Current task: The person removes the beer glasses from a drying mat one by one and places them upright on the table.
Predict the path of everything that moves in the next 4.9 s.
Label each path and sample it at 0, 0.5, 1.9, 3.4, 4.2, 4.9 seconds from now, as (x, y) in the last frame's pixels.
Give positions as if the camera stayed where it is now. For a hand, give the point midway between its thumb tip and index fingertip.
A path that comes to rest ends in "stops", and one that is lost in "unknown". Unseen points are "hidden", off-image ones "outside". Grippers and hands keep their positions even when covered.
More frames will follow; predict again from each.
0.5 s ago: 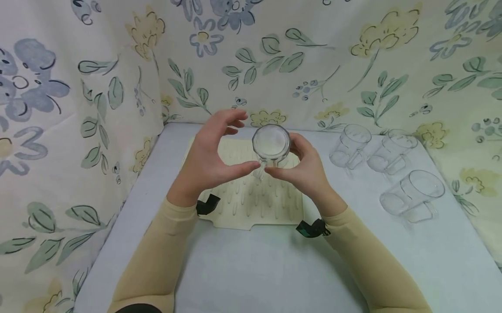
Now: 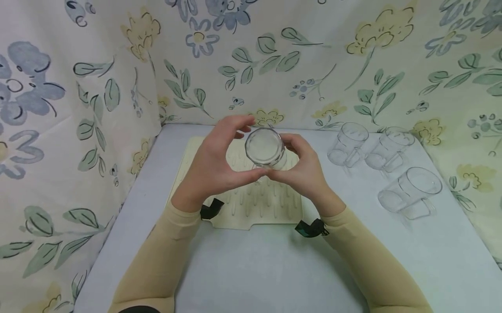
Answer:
clear glass beer mug: (266, 150) (267, 153) (278, 151) (281, 132) (285, 129) (290, 128)
right hand: (268, 155) (270, 156) (287, 146) (298, 147) (307, 146) (313, 145)

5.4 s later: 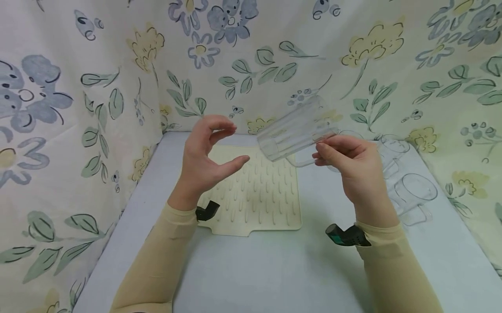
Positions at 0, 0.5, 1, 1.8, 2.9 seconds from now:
clear glass beer mug: (297, 130) (331, 124) (365, 134) (371, 162) (360, 181)
left hand: (238, 142) (234, 138) (224, 132) stops
right hand: (320, 147) (353, 142) (382, 149) (385, 175) (373, 190)

